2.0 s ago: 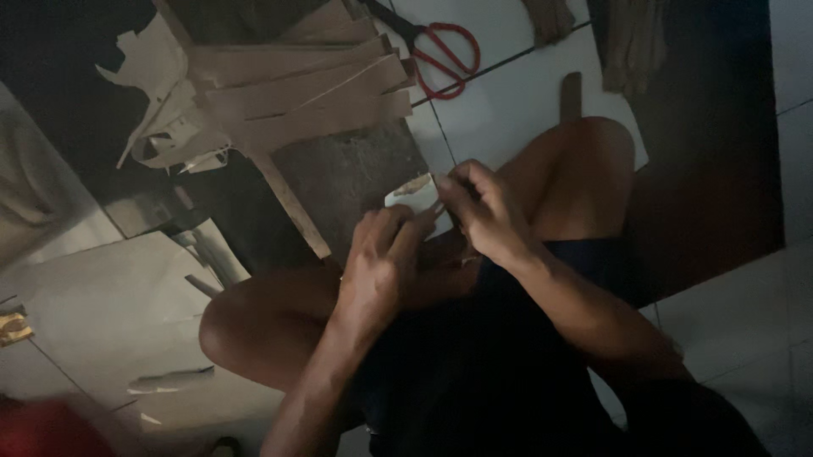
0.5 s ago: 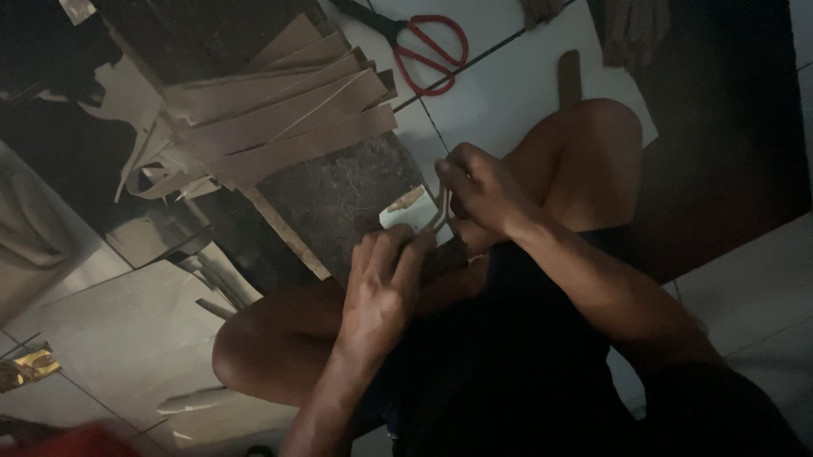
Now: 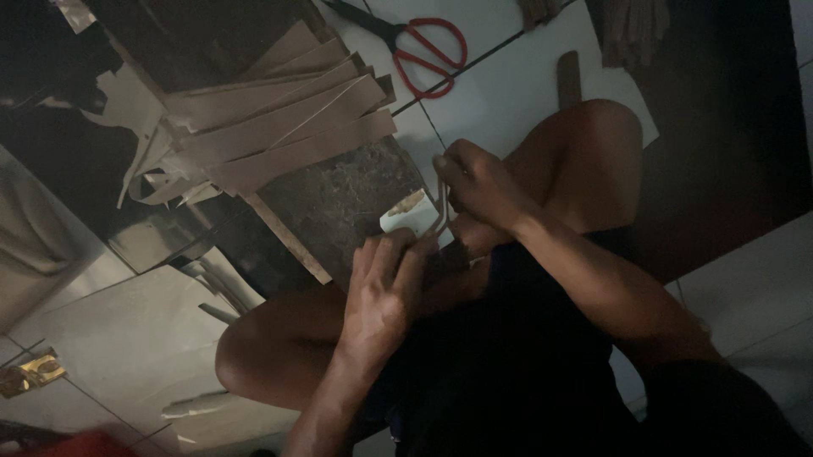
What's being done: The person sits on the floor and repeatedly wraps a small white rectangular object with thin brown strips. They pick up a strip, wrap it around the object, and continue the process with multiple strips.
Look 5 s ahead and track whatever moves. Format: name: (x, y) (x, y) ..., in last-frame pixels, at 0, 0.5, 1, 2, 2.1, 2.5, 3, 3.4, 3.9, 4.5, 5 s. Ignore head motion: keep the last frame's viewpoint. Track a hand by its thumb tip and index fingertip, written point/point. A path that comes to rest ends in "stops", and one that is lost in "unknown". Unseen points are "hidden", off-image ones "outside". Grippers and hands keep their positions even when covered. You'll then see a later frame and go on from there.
thin brown strip: (441, 218) (445, 213) (444, 210) (513, 189) (502, 211) (480, 176) outside hidden hidden hidden hidden
thin brown strip: hidden hidden hidden hidden hidden hidden hidden (298, 169) (302, 198) (354, 277) (354, 283)
left hand: (414, 263)/(428, 233) (414, 261)/(429, 234) (422, 257)/(434, 232) (435, 241)/(410, 196) (425, 244)/(400, 196) (386, 223)/(356, 191) (322, 202)/(307, 151) (319, 213)/(319, 165) (316, 227)/(327, 189) (393, 275)/(385, 245) (396, 299)/(394, 261)
right hand: (436, 157)/(441, 173) (435, 151)/(442, 166) (433, 150)/(442, 164) (605, 166)/(598, 152) (586, 210)/(586, 194) (562, 197)/(559, 185) (554, 9)/outside (562, 73)/(556, 69) (528, 157)/(523, 146) (427, 238)/(405, 227) (437, 241)/(416, 242)

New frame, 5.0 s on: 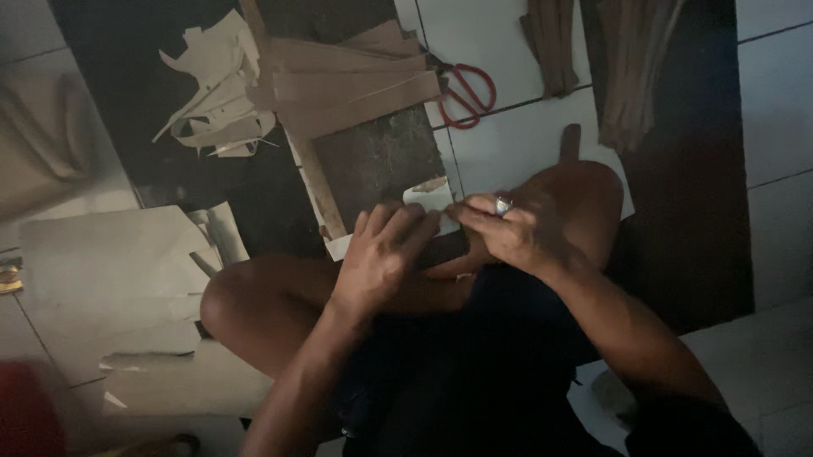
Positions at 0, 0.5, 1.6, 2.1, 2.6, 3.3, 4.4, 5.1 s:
thin brown strip: (391, 232) (413, 235) (453, 222) (459, 218) (462, 215) (515, 196) (394, 233) (390, 239)
left hand: (424, 255)/(434, 215) (440, 241)/(451, 209) (434, 254)/(453, 222) (438, 253)/(456, 225) (440, 250)/(457, 225) (454, 250)/(456, 230) (428, 236)/(437, 216) (421, 247)/(439, 228)
right hand: (469, 213)/(453, 208) (462, 202)/(458, 202) (473, 181)/(470, 194) (477, 170)/(473, 182) (478, 168)/(475, 183) (585, 158)/(577, 162) (471, 220)/(450, 209) (459, 219)/(454, 222)

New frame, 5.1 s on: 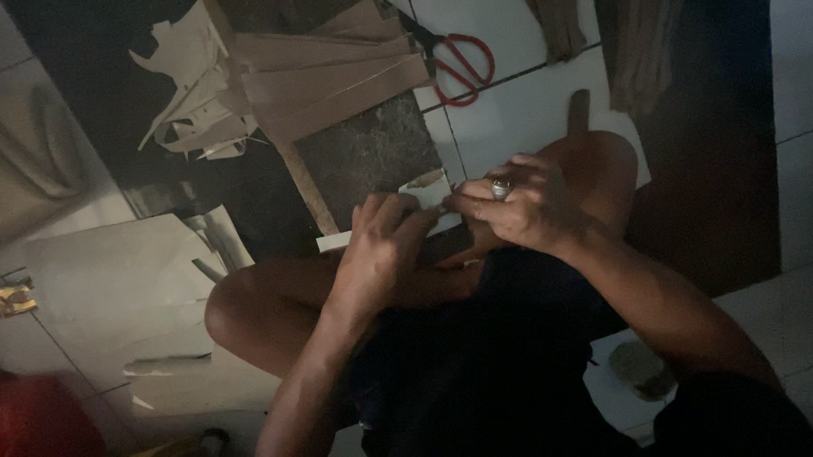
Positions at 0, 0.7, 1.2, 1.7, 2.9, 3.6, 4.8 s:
thin brown strip: (386, 226) (413, 231) (439, 213) (446, 213) (460, 205) (464, 200) (543, 126)
left hand: (419, 232)/(436, 211) (433, 226)/(447, 203) (427, 233)/(441, 213) (431, 232)/(443, 215) (434, 233)/(447, 213) (438, 234)/(453, 214) (462, 240)/(466, 200)
right hand: (459, 200)/(453, 202) (457, 186)/(454, 197) (459, 178)/(458, 193) (465, 173)/(461, 188) (466, 149)/(467, 165) (464, 142)/(466, 161) (607, 78)/(602, 82)

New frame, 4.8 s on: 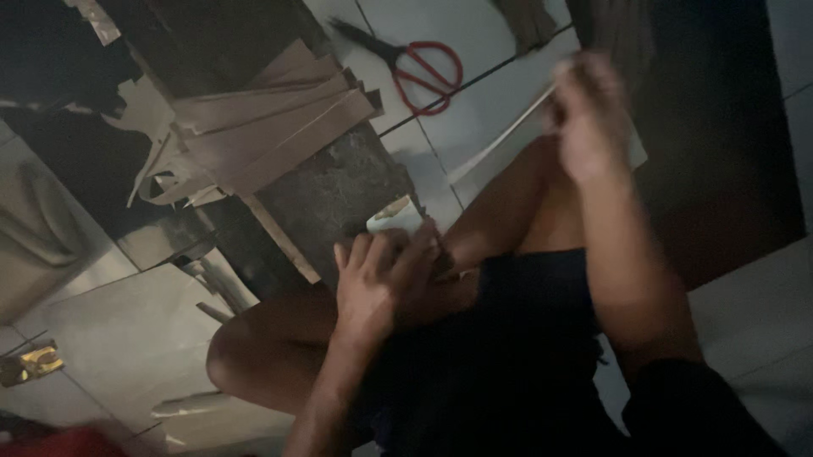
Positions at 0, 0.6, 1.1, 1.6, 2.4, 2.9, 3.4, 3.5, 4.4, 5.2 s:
thin brown strip: (506, 132) outside hidden hidden hidden hidden hidden hidden hidden hidden
thin brown strip: hidden hidden (309, 149) (365, 242) (358, 268) (373, 268) (393, 259) (395, 258) (433, 221) (445, 195)
left hand: (430, 268)/(427, 230) (371, 227)/(368, 191) (334, 202)/(329, 145) (384, 259)/(387, 222) (407, 284)/(399, 238) (406, 266)/(415, 231) (415, 271)/(414, 242) (415, 269)/(416, 239) (415, 268)/(425, 237) (418, 260)/(429, 232)
right hand: (563, 77)/(561, 78) (544, 40)/(543, 24) (563, 62)/(560, 57) (444, 220)/(416, 205) (439, 226)/(423, 226) (445, 211)/(434, 196) (432, 196)/(434, 209) (435, 194)/(438, 207) (450, 161)/(455, 173) (462, 138)/(466, 153)

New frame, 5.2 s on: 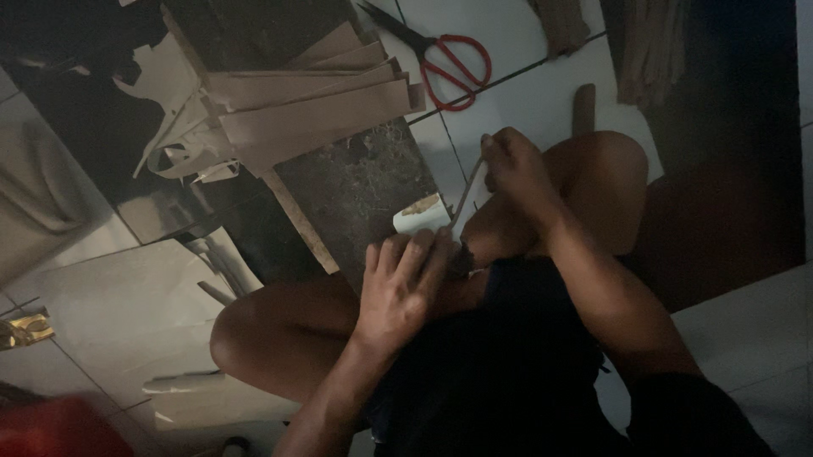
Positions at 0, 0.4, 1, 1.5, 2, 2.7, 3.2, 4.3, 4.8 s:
thin brown strip: (464, 197) (501, 172) (427, 234) (378, 269) (374, 272) (379, 275) (415, 266) (450, 244) (456, 242)
left hand: (432, 260)/(447, 232) (442, 268)/(451, 223) (426, 248)/(417, 209) (410, 272)/(417, 237) (406, 271)/(421, 247) (412, 277)/(429, 250) (445, 291)/(443, 255) (433, 274)/(444, 250) (433, 271)/(445, 251)
right hand: (484, 141)/(485, 156) (550, 113)/(551, 113) (471, 294)/(465, 281) (456, 240)/(435, 223) (458, 239)/(443, 233) (470, 239)/(460, 235) (458, 217)/(455, 224) (461, 198)/(462, 209) (457, 189)/(460, 203)

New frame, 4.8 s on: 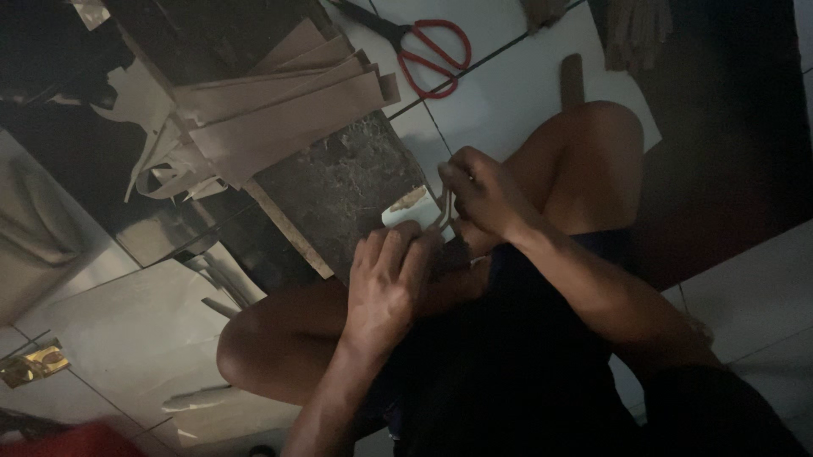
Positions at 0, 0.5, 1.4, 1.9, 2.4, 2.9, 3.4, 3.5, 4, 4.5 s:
thin brown strip: (443, 221) (445, 219) (446, 212) (447, 208) (449, 190) outside hidden hidden hidden hidden
left hand: (421, 253)/(431, 231) (419, 253)/(432, 233) (430, 249)/(435, 233) (429, 249)/(444, 228) (436, 253)/(452, 224) (440, 246)/(447, 218) (442, 249)/(447, 223) (440, 253)/(446, 229) (425, 242)/(433, 223) (389, 307)/(383, 293)
right hand: (441, 166)/(447, 180) (439, 163)/(445, 178) (431, 152)/(438, 165) (430, 148)/(441, 161) (445, 130)/(455, 144) outside (542, 56)/(551, 41) (514, 132)/(509, 113) (475, 270)/(463, 261) (629, 189)/(625, 175)

